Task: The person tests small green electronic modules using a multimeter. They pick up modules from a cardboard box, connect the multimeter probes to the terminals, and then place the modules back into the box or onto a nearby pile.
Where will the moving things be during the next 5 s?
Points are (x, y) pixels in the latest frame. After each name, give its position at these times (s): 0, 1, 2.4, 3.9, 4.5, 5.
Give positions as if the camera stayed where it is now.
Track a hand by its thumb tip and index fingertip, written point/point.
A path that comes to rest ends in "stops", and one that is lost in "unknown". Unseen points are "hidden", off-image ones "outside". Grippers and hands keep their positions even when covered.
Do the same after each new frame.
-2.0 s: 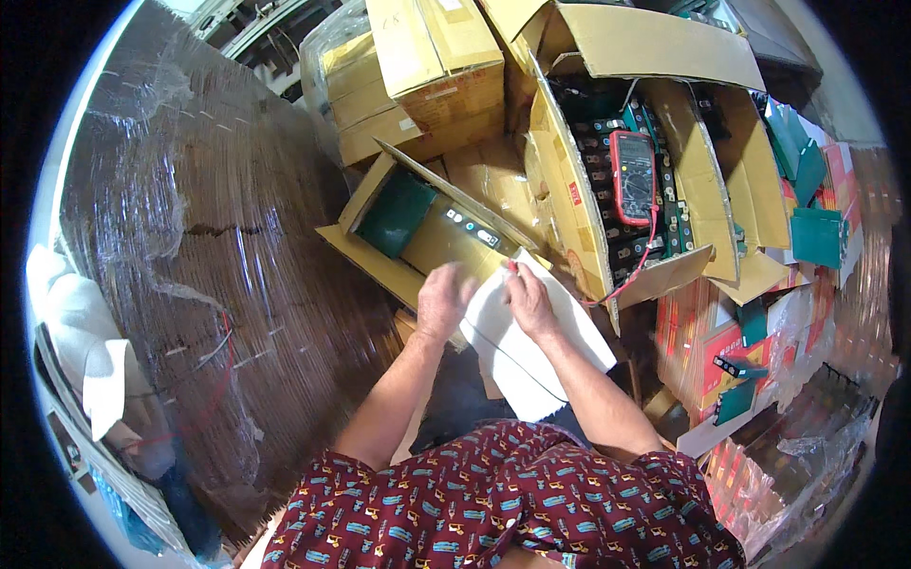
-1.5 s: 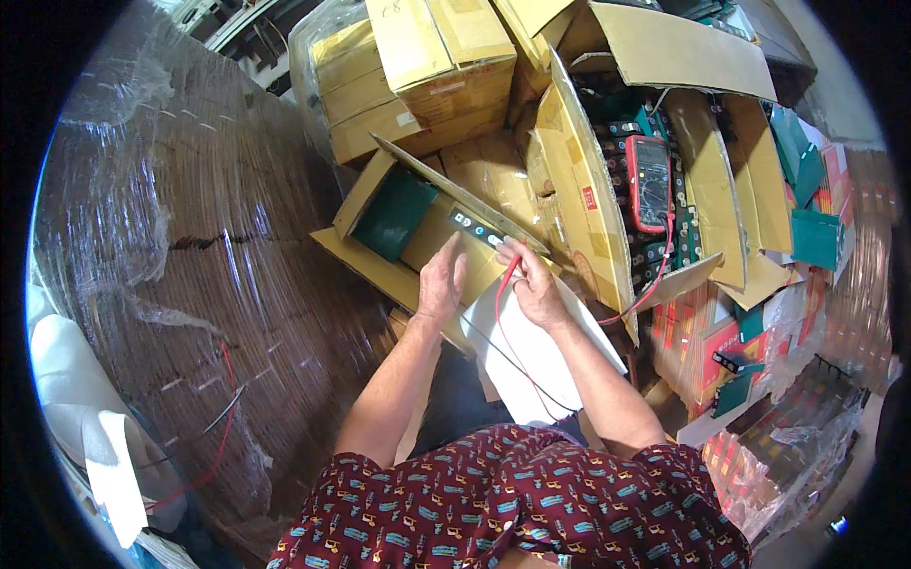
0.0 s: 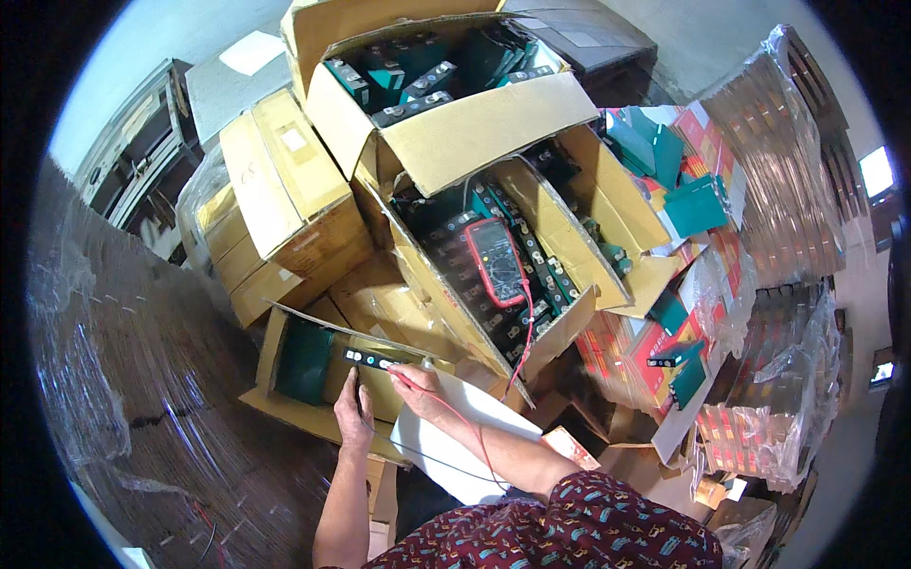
red multimeter probe: (403, 380) (401, 380) (460, 402) (437, 410) (444, 403) (451, 396)
black multimeter probe: (356, 388) (355, 389) (454, 415) hidden hidden hidden
green battery module: (370, 360) (370, 360) (390, 386) (444, 63) (504, 69) hidden
left hand: (360, 384)/(353, 367) (355, 387)/(349, 370) (378, 411)/(363, 393) (410, 69)/(394, 56) (521, 66)/(500, 52) (425, 259)/(422, 249)
right hand: (392, 378)/(390, 367) (390, 377)/(388, 365) (446, 401)/(442, 404) (431, 418)/(424, 412) (430, 383)/(425, 381) (435, 396)/(429, 392)

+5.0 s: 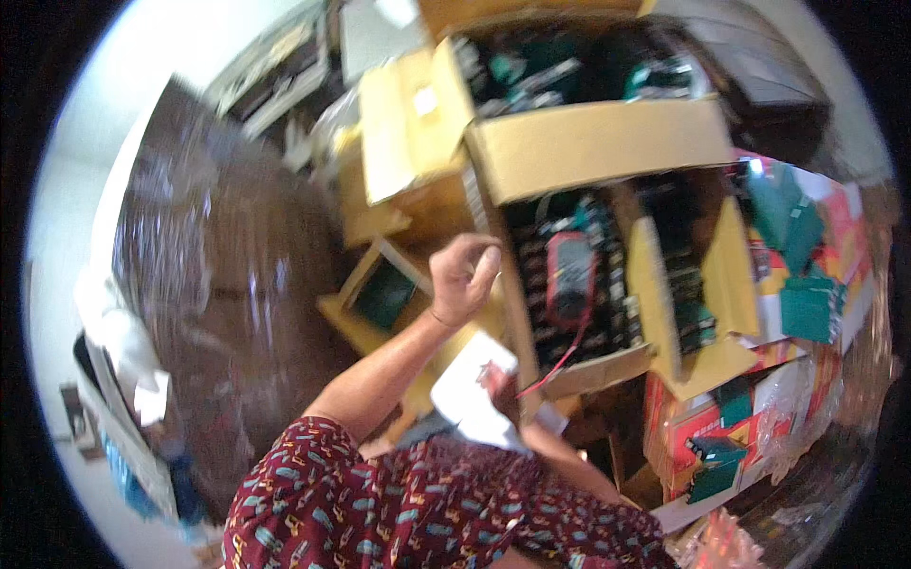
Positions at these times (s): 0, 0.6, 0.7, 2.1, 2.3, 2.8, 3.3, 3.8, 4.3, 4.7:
red multimeter probe: (494, 378) (481, 389) (481, 390) (477, 383) (458, 372) (463, 352) (453, 342) (462, 355) (469, 353) (500, 372)
black multimeter probe: hidden hidden hidden hidden hidden (454, 348) hidden hidden hidden (494, 372)
green battery module: (384, 294) (384, 294) (384, 294) (392, 295) (410, 306) (418, 314) (422, 321) (423, 330) (430, 349) (440, 345)
green battery module: hidden hidden hidden hidden hidden hidden hidden (431, 303) (425, 333) (434, 327)
left hand: (490, 255)/(492, 244) (392, 302)/(405, 304) (391, 300)/(405, 302) (405, 291)/(387, 275) (422, 303)/(404, 281) (416, 307)/(407, 300) (427, 310)/(413, 301) (424, 334)/(417, 309) (432, 361)/(423, 331) (440, 360)/(425, 322)
right hand: (480, 372)/(477, 366) (469, 388)/(468, 382) (469, 391)/(467, 384) (464, 384)/(463, 378) (443, 370)/(443, 366) (445, 340)/(450, 338) (438, 325)/(446, 326) (442, 338)/(450, 333) (457, 349)/(461, 331) (489, 360)/(490, 343)

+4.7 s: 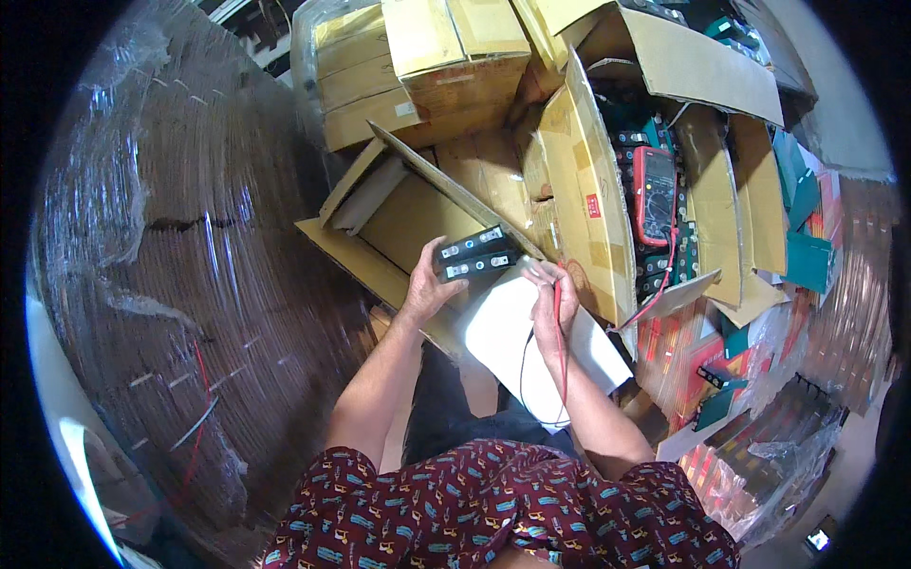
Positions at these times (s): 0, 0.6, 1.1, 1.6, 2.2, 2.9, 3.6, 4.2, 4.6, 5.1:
red multimeter probe: (557, 296) (531, 309) (516, 305) (486, 295) (484, 294) (496, 308) (483, 307) stops
black multimeter probe: (549, 296) (495, 336) (454, 315) (446, 320) (442, 320) (458, 290) (452, 290) stops
left hand: (469, 285)/(447, 238) (482, 342)/(469, 302) (460, 305)/(453, 289) (456, 308)/(449, 293) (454, 303)/(446, 286) (481, 284)/(482, 270) (472, 285)/(470, 273) stops
right hand: (544, 282)/(542, 262) (513, 297)/(504, 282) (506, 301)/(502, 287) (482, 296)/(481, 283) stops

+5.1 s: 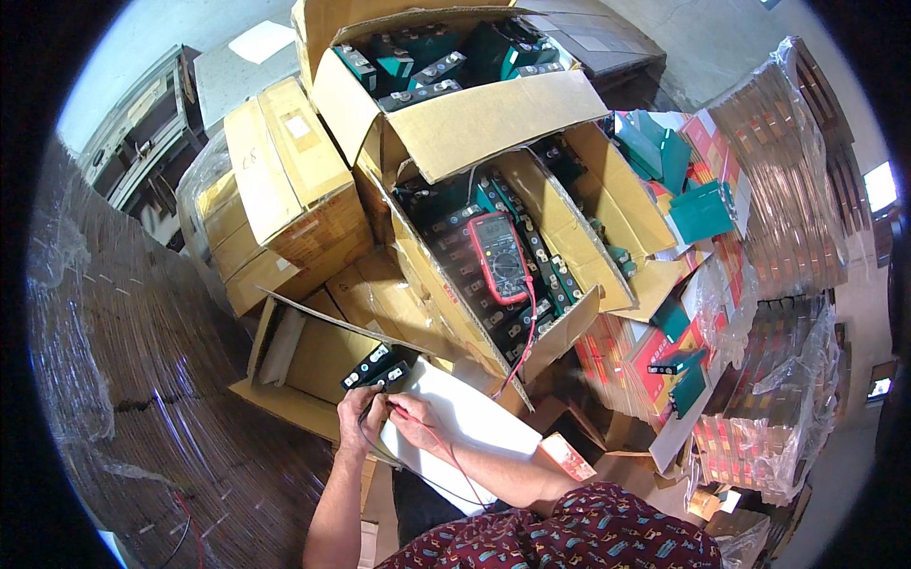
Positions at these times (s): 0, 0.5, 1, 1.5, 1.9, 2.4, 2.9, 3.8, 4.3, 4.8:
red multimeter probe: (401, 413) (407, 409) (385, 391) (388, 383) (394, 375) (394, 377) (392, 382) (395, 380) (355, 389) (326, 436)
black multimeter probe: (366, 410) (361, 418) (355, 420) (356, 419) (355, 418) (349, 420) (348, 421) (350, 418) (350, 422) (329, 454)
left hand: (378, 397)/(376, 388) (373, 402)/(366, 391) (361, 403)/(350, 393) (363, 404)/(351, 393) (361, 403)/(350, 393) (356, 405)/(350, 394) (353, 406)/(346, 395) (355, 404)/(348, 394) (355, 407)/(357, 396) (335, 435)/(329, 428)
right hand: (391, 410)/(388, 400) (393, 405)/(387, 394) (386, 398)/(380, 384) (388, 391)/(383, 376) (394, 382)/(390, 367) (393, 383)/(387, 368) (387, 385)/(383, 367) (390, 386)/(384, 366) (375, 413)/(356, 394) (380, 392)/(377, 386)

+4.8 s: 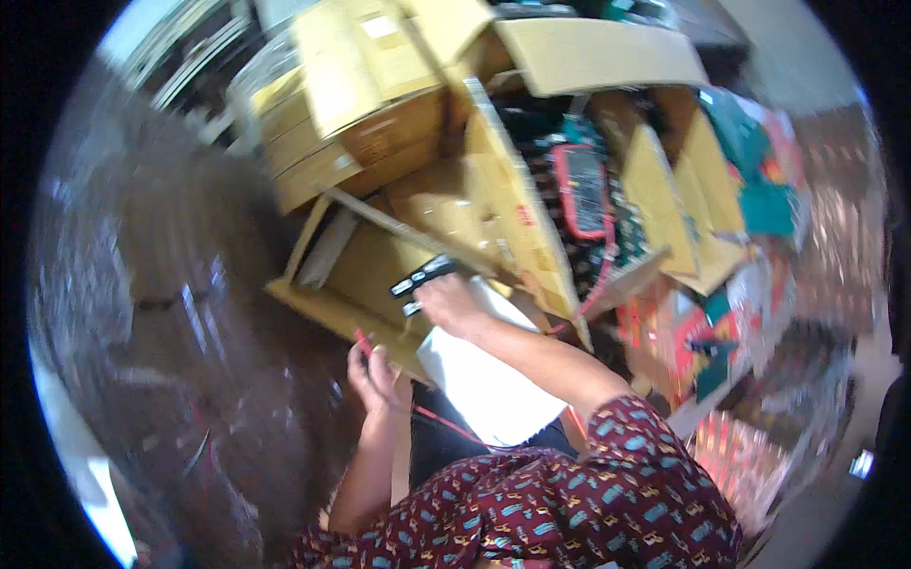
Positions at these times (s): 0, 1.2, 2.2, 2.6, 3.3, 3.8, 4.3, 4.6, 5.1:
red multimeter probe: (364, 346) (432, 326) hidden hidden (490, 381) (583, 378) (563, 347) (517, 326) (529, 322)
black multimeter probe: (364, 366) (421, 345) hidden hidden hidden hidden (404, 343) (495, 369) (506, 347)
green battery module: (427, 300) (642, 443) (710, 370) (718, 376) stops
large white foam sheet: (491, 370) (491, 370) (491, 370) (491, 370) (491, 370) (491, 370) (430, 318) (437, 313) (437, 313)
left hand: (375, 346)/(369, 338) (447, 339)/(437, 310) (486, 381)/(483, 362) (463, 378)/(465, 360) (496, 389)/(490, 378) (583, 389)/(585, 383) (425, 319)/(418, 293) (486, 359)/(472, 337) (454, 342)/(485, 310)
right hand: (428, 308)/(426, 301) (643, 457)/(641, 454) (698, 378)/(681, 375) (711, 332)/(710, 347) (709, 348)/(712, 347) (628, 391)/(626, 369) (546, 369)/(538, 364) (500, 349)/(496, 350) (515, 351)/(508, 349)

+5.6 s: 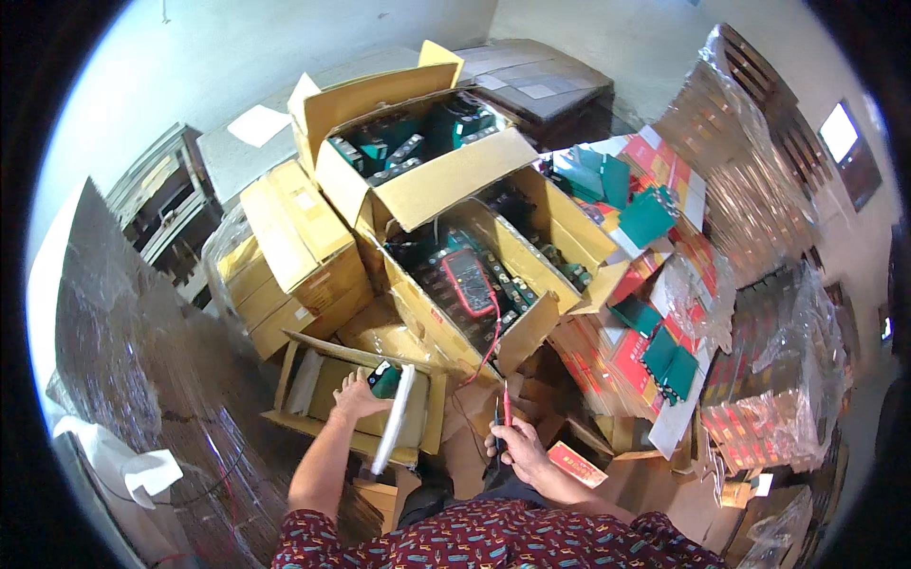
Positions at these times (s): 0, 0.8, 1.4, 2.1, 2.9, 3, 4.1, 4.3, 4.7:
red multimeter probe: (507, 408) (521, 324) (526, 307) (535, 308) (510, 377) (505, 387) (460, 409) (470, 410) (471, 405)
black multimeter probe: (497, 424) (516, 351) (523, 328) (529, 324) (512, 396) (506, 409) (461, 417) (470, 418) (472, 413)
green battery module: (383, 378) (328, 405) (363, 117) (354, 146) hidden hidden hidden hidden hidden
large white foam sheet: (394, 418) (394, 418) (394, 418) (394, 418) (337, 392) (339, 392) (468, 425) (476, 432) (483, 436)
small white foam strip: (305, 384) (305, 384) (305, 384) (305, 384) (305, 384) (305, 384) (305, 384) (295, 374) (355, 403)
left hand: (374, 404)/(343, 370) (340, 412)/(328, 409) (367, 113)/(351, 106) (365, 146)/(349, 137) (298, 392)/(270, 381) (300, 395)/(267, 386) (348, 409)/(329, 396) (320, 399)/(287, 380) (348, 406)/(333, 396)
right hand: (485, 427)/(483, 428) (515, 343)/(511, 345) (517, 320)/(516, 323) (527, 318)/(527, 320) (506, 397)/(509, 397) (501, 410)/(504, 410) (454, 427)/(459, 423) (464, 424)/(466, 418) (465, 420)/(467, 420)

